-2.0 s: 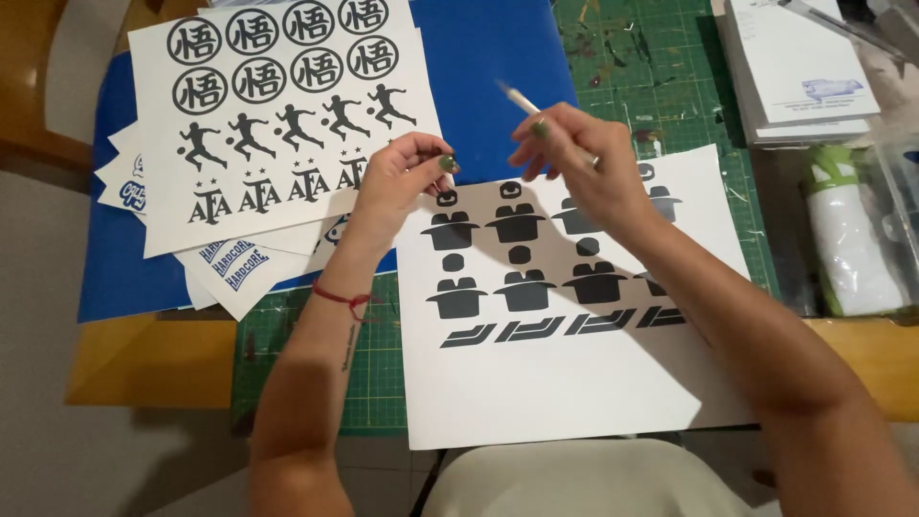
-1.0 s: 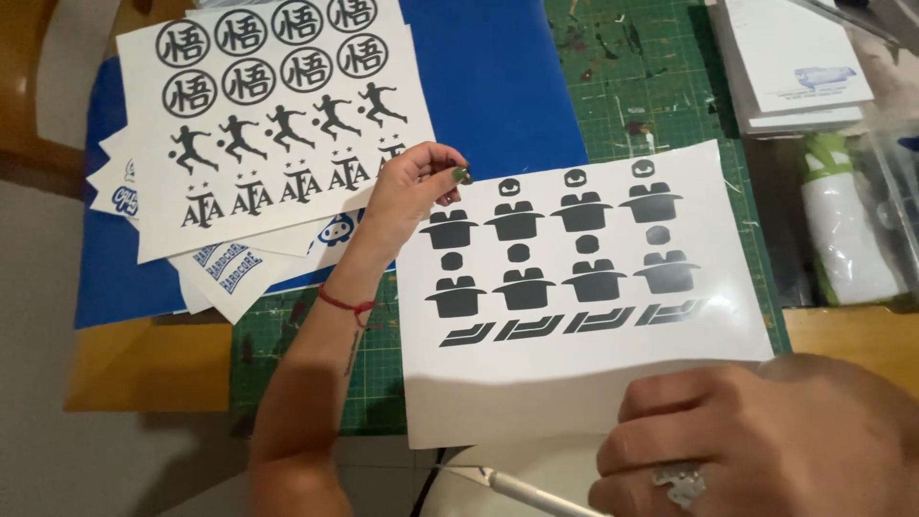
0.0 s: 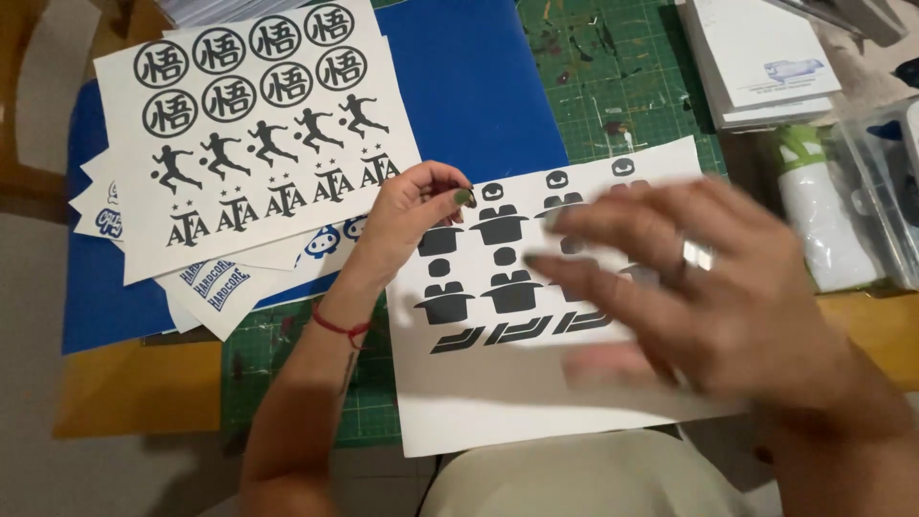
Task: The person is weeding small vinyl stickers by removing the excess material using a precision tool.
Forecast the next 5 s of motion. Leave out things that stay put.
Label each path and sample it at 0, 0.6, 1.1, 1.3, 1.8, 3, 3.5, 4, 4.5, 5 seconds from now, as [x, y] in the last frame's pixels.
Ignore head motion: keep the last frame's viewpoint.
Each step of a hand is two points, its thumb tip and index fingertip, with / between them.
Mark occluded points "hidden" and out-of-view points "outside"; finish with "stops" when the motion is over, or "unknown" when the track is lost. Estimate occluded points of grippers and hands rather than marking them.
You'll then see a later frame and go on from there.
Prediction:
silver craft knife: hidden hidden hidden [590, 183] [611, 168] [620, 154] [625, 152] [623, 151] [623, 153] [550, 218]
left hand: [465, 197]/[470, 187] [478, 202]/[481, 193] [476, 202]/[480, 189] [476, 201]/[479, 190] [476, 198]/[479, 186] [488, 215]/[504, 178] [490, 220]/[508, 181] [488, 223]/[509, 178] [482, 214]/[499, 167] [481, 206]/[485, 196]
right hand: [558, 378]/[539, 255] [499, 206]/[512, 187] [504, 205]/[506, 198] [498, 211]/[499, 201] [505, 187]/[507, 190] [500, 189]/[504, 193] [506, 190]/[502, 185] [504, 186]/[506, 185] [504, 191]/[509, 190] [511, 215]/[503, 211]

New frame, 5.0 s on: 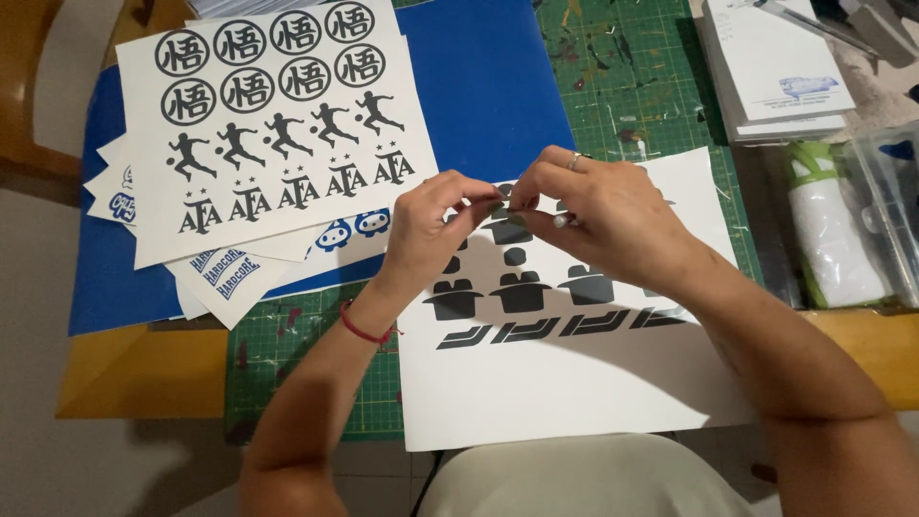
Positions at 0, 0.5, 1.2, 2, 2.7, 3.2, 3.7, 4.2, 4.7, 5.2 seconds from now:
silver craft knife: [567, 218] [561, 221] [553, 220] [511, 235] [526, 238] [530, 243] [532, 238] [537, 239] [557, 224] [563, 212]
left hand: [497, 205]/[502, 195] [502, 210]/[487, 204] [510, 226]/[492, 189] [513, 229]/[499, 194] [518, 230]/[508, 209] [515, 235]/[519, 225] [513, 231]/[512, 215] [523, 243]/[508, 201] [512, 220]/[493, 171] [490, 198]/[486, 193]
right hand: [529, 214]/[521, 210] [529, 222]/[521, 215] [524, 218]/[506, 209] [522, 243]/[499, 228] [522, 250]/[497, 222] [517, 256]/[511, 239] [521, 250]/[506, 229] [521, 255]/[504, 237] [529, 241]/[524, 226] [536, 223]/[528, 210]

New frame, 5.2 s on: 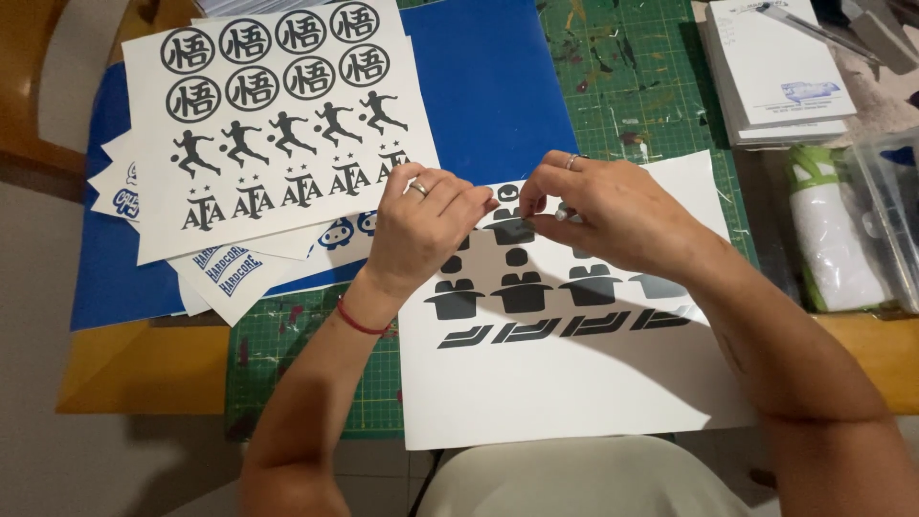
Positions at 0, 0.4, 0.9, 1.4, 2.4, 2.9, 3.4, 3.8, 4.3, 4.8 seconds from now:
silver craft knife: [566, 213] [570, 206] [543, 243] [583, 211] [581, 209] [582, 230] [583, 223] [576, 227] [603, 197] [639, 158]
left hand: [493, 199]/[489, 193] [505, 216]/[487, 197] [471, 213]/[532, 161] [453, 207]/[549, 204] [441, 218]/[541, 248] [525, 244]/[530, 175] [525, 252]/[547, 199] [522, 266]/[554, 225] [522, 254]/[517, 244] [443, 272]/[440, 188]
right hand: [538, 223]/[531, 211] [543, 210]/[536, 200] [515, 233]/[504, 234] [515, 231]/[494, 232] [508, 230]/[494, 234] [506, 244]/[501, 243] [517, 255]/[495, 258] [506, 259]/[491, 250] [511, 238]/[491, 230] [587, 132]/[572, 177]

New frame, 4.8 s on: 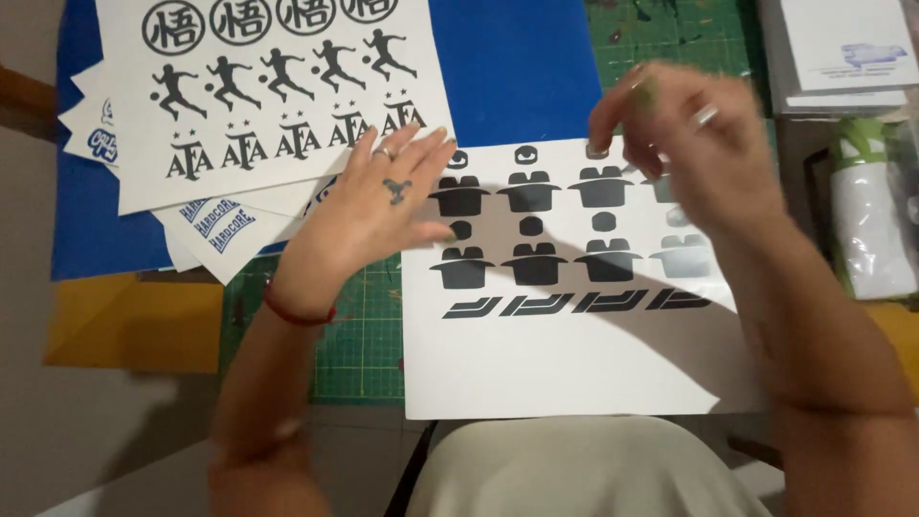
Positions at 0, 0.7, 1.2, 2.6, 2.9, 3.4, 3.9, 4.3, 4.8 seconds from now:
silver craft knife: [696, 121] [593, 171] [588, 187] [547, 214] [543, 216] [537, 218] [535, 219] [542, 208] [619, 185]
left hand: [452, 238]/[452, 144] [431, 211]/[425, 145] [414, 193]/[400, 117] [412, 189]/[400, 120] [415, 188]/[400, 119] [452, 213]/[439, 169] [461, 233]/[461, 224] [456, 225]/[457, 223] [446, 208]/[453, 212]
right hand: [640, 87]/[611, 140] [608, 133]/[594, 174] [634, 125]/[602, 185] [555, 187]/[544, 220] [549, 190]/[541, 223] [542, 193]/[534, 228] [539, 198]/[527, 221] [560, 178]/[541, 211] [613, 145]/[619, 179]

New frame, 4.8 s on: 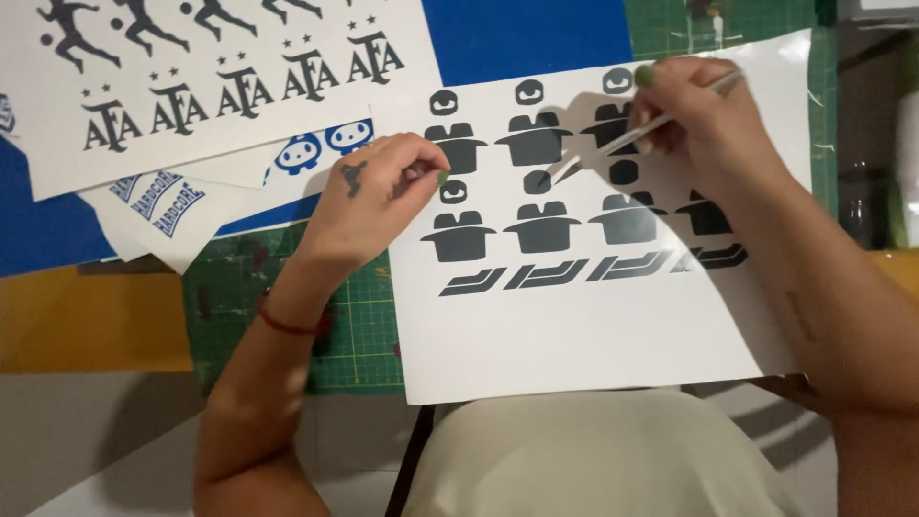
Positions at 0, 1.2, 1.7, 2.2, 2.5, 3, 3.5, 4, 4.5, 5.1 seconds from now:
silver craft knife: [643, 131] [634, 131] [626, 133] [630, 130] [634, 127] [648, 112] [817, 58] [760, 125] stops
left hand: [433, 173]/[442, 177] [524, 184]/[527, 180] [535, 181]/[539, 168] [534, 181]/[536, 173] [534, 178]/[534, 174] [533, 165]/[534, 160] [538, 167]/[542, 172] [519, 138]/[518, 172] [570, 168]/[581, 178] [625, 149]/[633, 157]
right hand: [638, 78]/[645, 123] [615, 90]/[617, 132] [611, 92]/[614, 133] [615, 89]/[615, 134] [621, 81]/[618, 128] [641, 62]/[630, 109] outside/[852, 37] [769, 73]/[757, 125] [761, 72]/[750, 124] [752, 74]/[748, 123]

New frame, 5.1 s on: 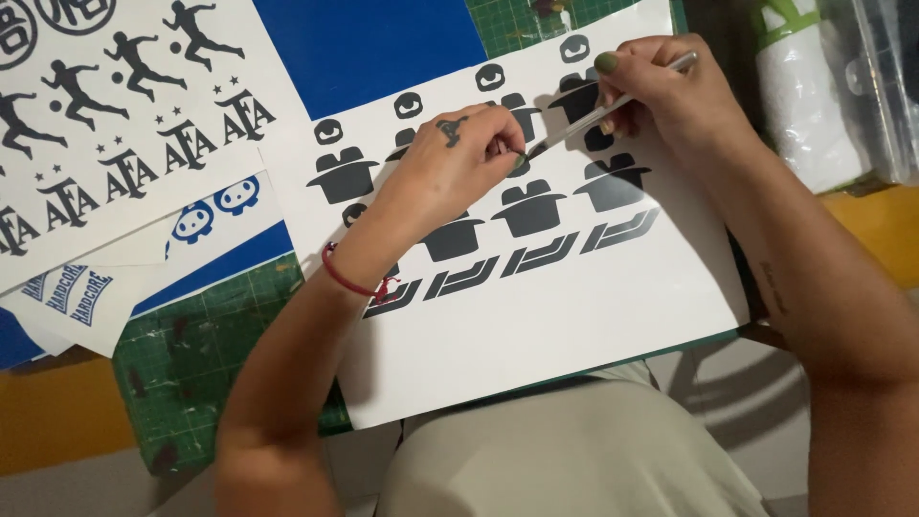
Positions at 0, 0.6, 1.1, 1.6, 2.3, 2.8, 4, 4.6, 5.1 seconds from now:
silver craft knife: [610, 108] [609, 107] [611, 99] [690, 65] [717, 82] stops
left hand: [501, 153]/[512, 159] [506, 158]/[510, 160] [510, 149]/[511, 152] [504, 139]/[506, 150] [512, 148]/[513, 150] [526, 144]/[529, 143] [586, 131]/[604, 118] [595, 123]/[604, 121] [584, 122]/[607, 123]
right hand: [595, 61]/[606, 107] [592, 59]/[606, 109] [603, 48]/[613, 97] [702, 1]/[699, 55] [719, 29]/[729, 76] [716, 32]/[720, 79] [710, 28]/[716, 80] [710, 25]/[715, 77] [709, 26]/[721, 81]

